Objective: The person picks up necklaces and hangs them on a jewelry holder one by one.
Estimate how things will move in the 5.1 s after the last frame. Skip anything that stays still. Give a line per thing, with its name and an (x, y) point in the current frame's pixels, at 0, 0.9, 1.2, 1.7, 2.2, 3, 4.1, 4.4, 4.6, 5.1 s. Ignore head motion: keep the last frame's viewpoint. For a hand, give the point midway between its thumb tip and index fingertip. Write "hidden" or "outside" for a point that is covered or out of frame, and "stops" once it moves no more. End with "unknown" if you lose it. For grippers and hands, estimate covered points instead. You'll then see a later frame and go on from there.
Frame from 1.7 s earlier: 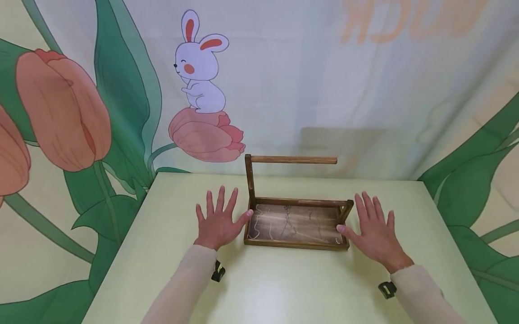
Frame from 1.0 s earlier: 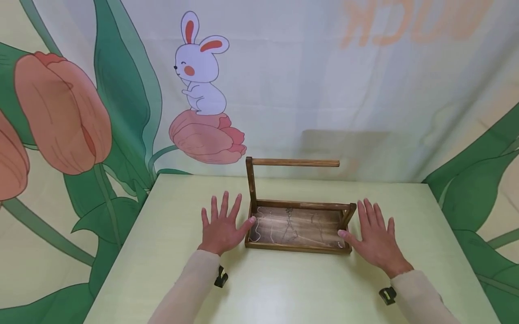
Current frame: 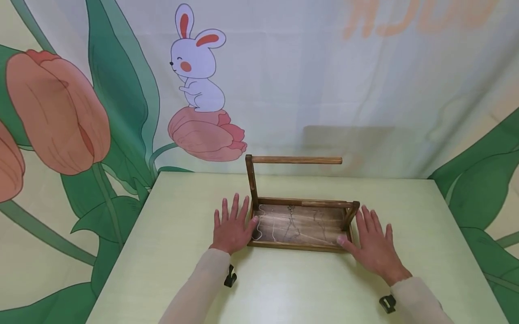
right hand: (333, 216) (332, 224) (330, 224) (328, 224) (315, 217) (310, 207) stops

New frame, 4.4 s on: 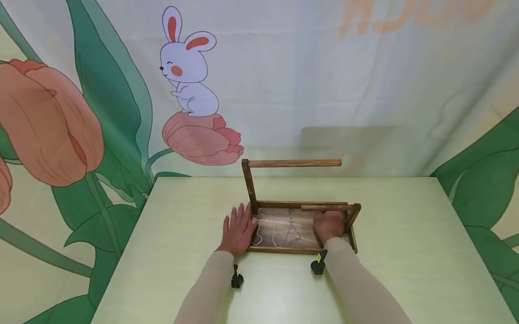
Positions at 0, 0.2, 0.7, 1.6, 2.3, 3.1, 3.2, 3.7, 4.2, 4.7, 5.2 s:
right hand: (307, 211) (307, 211) (307, 210) (305, 208) (303, 210) (300, 213) (300, 213) (298, 210) (298, 205) (297, 198) (298, 193)

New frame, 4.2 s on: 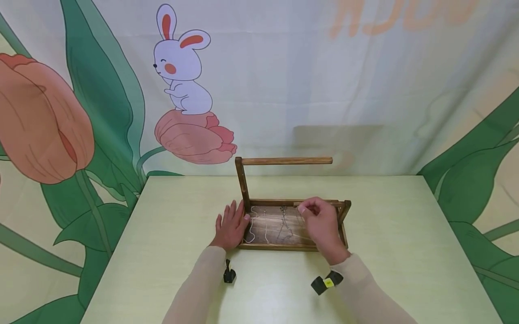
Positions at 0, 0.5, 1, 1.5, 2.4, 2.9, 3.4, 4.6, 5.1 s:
thin gold chain necklace: (301, 222) (300, 220) (300, 217) (297, 211) (290, 206) (289, 201) (287, 197) (287, 186) (291, 183)
right hand: (290, 202) (289, 196) (291, 191) (291, 186) (283, 178) (281, 174) (278, 171) (277, 161) (279, 157)

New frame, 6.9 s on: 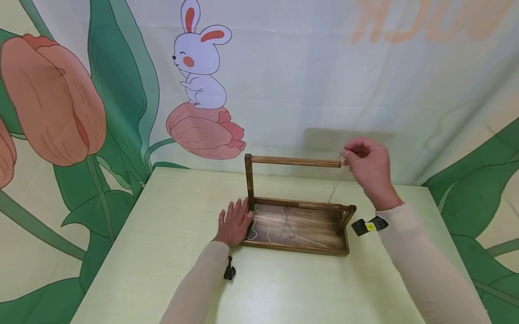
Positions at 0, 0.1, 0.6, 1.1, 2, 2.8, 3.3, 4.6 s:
thin gold chain necklace: (337, 181) (339, 181) (342, 180) (341, 180) (331, 182) (325, 184) (318, 184) (309, 184)
right hand: (327, 152) (329, 152) (333, 151) (332, 151) (323, 157) (315, 161) (309, 162) (301, 160)

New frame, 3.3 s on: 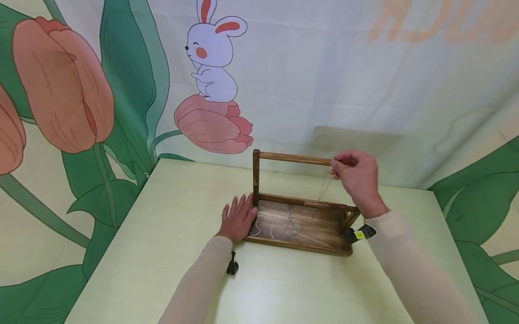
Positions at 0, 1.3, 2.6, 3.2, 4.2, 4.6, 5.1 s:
thin gold chain necklace: (325, 184) (317, 183) (300, 184) (288, 182) (275, 182) (272, 182) (268, 182)
right hand: (317, 161) (309, 158) (293, 157) (281, 159) (268, 155) (264, 157) (262, 164)

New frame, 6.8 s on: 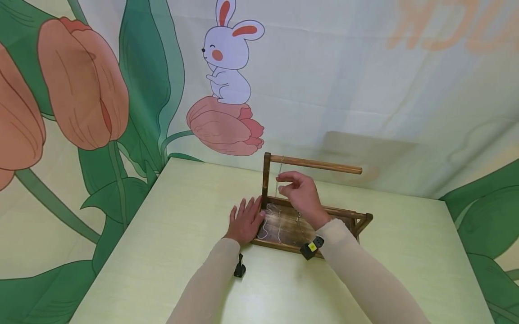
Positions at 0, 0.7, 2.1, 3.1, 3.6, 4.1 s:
right hand: (270, 180) (286, 188) (294, 221) (295, 218) (292, 222) (291, 223)

